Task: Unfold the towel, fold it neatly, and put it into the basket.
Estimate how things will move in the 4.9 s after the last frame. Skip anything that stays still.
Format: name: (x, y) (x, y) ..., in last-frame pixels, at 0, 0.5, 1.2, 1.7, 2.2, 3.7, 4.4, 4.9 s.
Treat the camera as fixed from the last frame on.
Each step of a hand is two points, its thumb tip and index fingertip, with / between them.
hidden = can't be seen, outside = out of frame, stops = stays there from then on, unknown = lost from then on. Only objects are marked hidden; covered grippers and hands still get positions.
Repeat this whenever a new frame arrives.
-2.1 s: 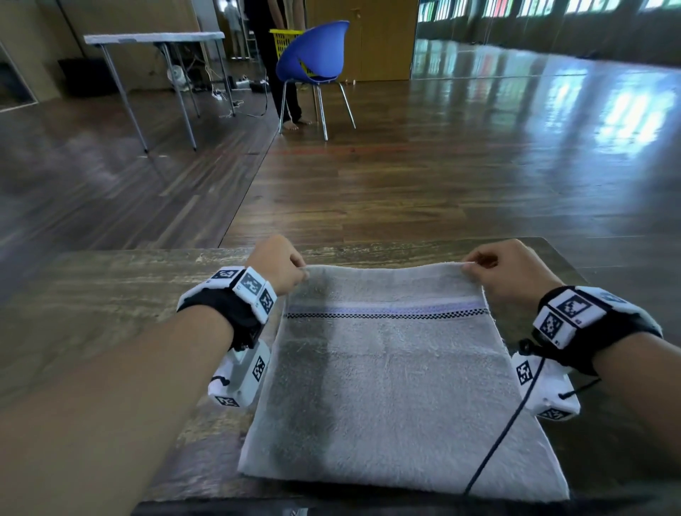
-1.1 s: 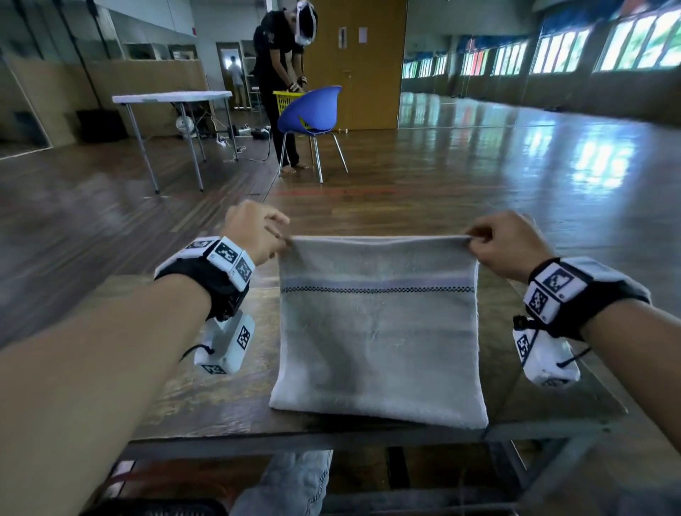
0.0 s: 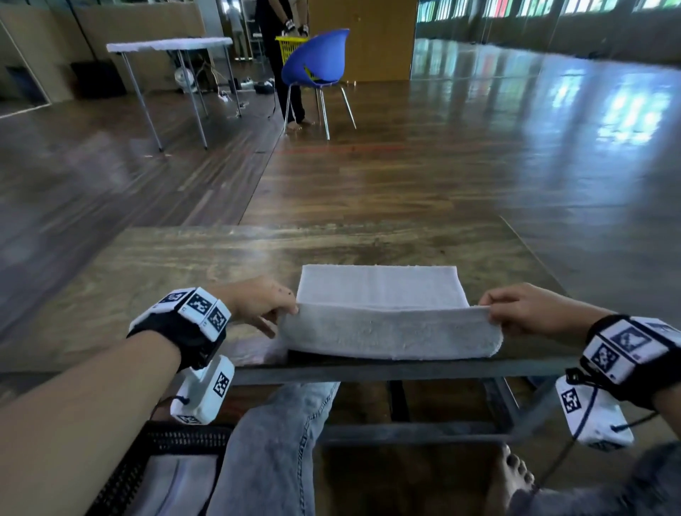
light grey towel with checkered stripe: (385, 314) (387, 313) (386, 311) (382, 291) (382, 292) (384, 321) stops
left hand: (293, 317)/(288, 318) (310, 276)/(306, 282) (311, 271)/(315, 270) (299, 305)/(298, 292) (303, 302)/(293, 315) (382, 307)/(379, 285) (362, 311)/(347, 281) (353, 310)/(335, 281)
right hand: (488, 317)/(487, 327) (457, 278)/(460, 287) (458, 272)/(451, 279) (479, 315)/(467, 297) (465, 305)/(473, 317) (387, 316)/(382, 289) (389, 318)/(401, 287) (407, 316)/(425, 286)

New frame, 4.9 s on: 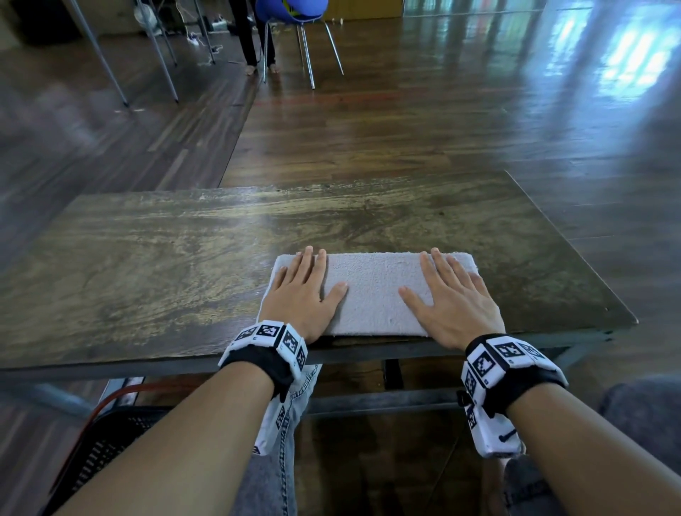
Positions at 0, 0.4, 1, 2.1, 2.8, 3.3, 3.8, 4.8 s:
light grey towel with checkered stripe: (375, 294) (375, 294) (379, 271) (379, 280) (392, 284) (389, 265) (380, 267) (367, 275)
left hand: (343, 282)/(322, 249) (340, 282)/(320, 249) (331, 277)/(301, 279) (332, 353)/(345, 289) (357, 262)/(347, 286) (350, 229)/(347, 246) (351, 246)/(339, 245) (385, 246)/(372, 247)
right hand: (405, 287)/(425, 251) (407, 285)/(435, 249) (403, 289)/(399, 261) (418, 322)/(409, 307) (423, 281)/(431, 255) (410, 244)/(422, 224) (405, 249)/(416, 247) (430, 260)/(418, 266)

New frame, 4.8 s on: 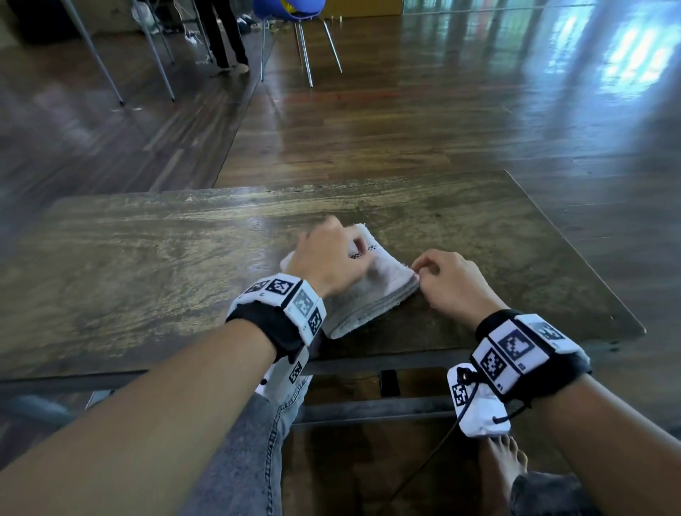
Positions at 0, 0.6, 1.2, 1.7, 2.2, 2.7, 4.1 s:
light grey towel with checkered stripe: (356, 282) (346, 278) (351, 282) (369, 295) (371, 292) (373, 292) (122, 318)
left hand: (375, 251)/(362, 253) (389, 291)/(389, 295) (394, 308)/(402, 302) (360, 279)/(359, 249) (358, 277)/(355, 247) (346, 274)/(340, 245) (58, 317)/(44, 309)
right hand: (423, 266)/(410, 273) (413, 307)/(397, 294) (418, 290)/(407, 286) (381, 273)/(376, 258) (374, 282)/(389, 252) (383, 289)/(414, 257) (181, 286)/(203, 221)

